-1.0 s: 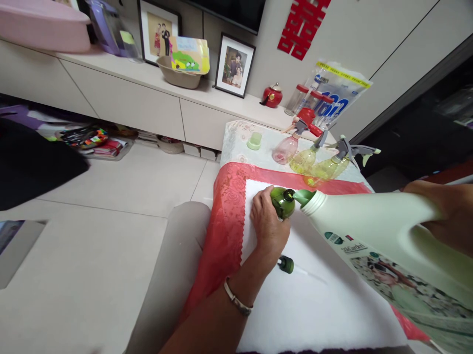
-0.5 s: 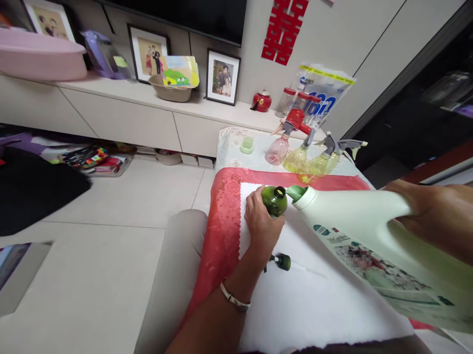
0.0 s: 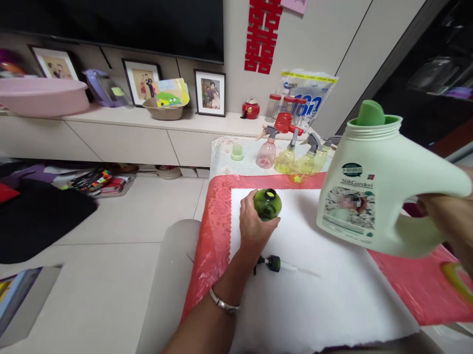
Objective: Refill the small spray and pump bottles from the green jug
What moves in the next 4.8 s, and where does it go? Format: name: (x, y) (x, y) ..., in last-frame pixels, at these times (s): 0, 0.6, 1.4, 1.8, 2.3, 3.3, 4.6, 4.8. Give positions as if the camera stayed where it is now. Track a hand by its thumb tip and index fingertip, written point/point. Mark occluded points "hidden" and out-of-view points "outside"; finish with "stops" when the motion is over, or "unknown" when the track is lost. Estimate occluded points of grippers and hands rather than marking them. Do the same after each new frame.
large pale green detergent jug: (381, 187) (336, 192) (345, 194) stops
dark green round bottle: (267, 205) (267, 205) (270, 207) (269, 207) (291, 223) (307, 244) (303, 239) (302, 239)
dark green pump head with tube: (273, 263) (273, 263) (269, 266) (290, 268) (400, 230) (355, 227) (322, 226) (319, 227)
left hand: (275, 218)/(258, 191) (277, 220)/(258, 191) (280, 222)/(261, 193) (279, 221)/(260, 192) (301, 244)/(286, 207) (316, 273)/(309, 221) (317, 269)/(305, 220) (316, 268)/(303, 219)
right hand: (411, 193)/(412, 187) (359, 202)/(360, 196) (278, 273)/(264, 256) (294, 270)/(278, 260) (401, 237)/(407, 218) (353, 236)/(361, 217) (319, 232)/(324, 206) (319, 236)/(330, 201)

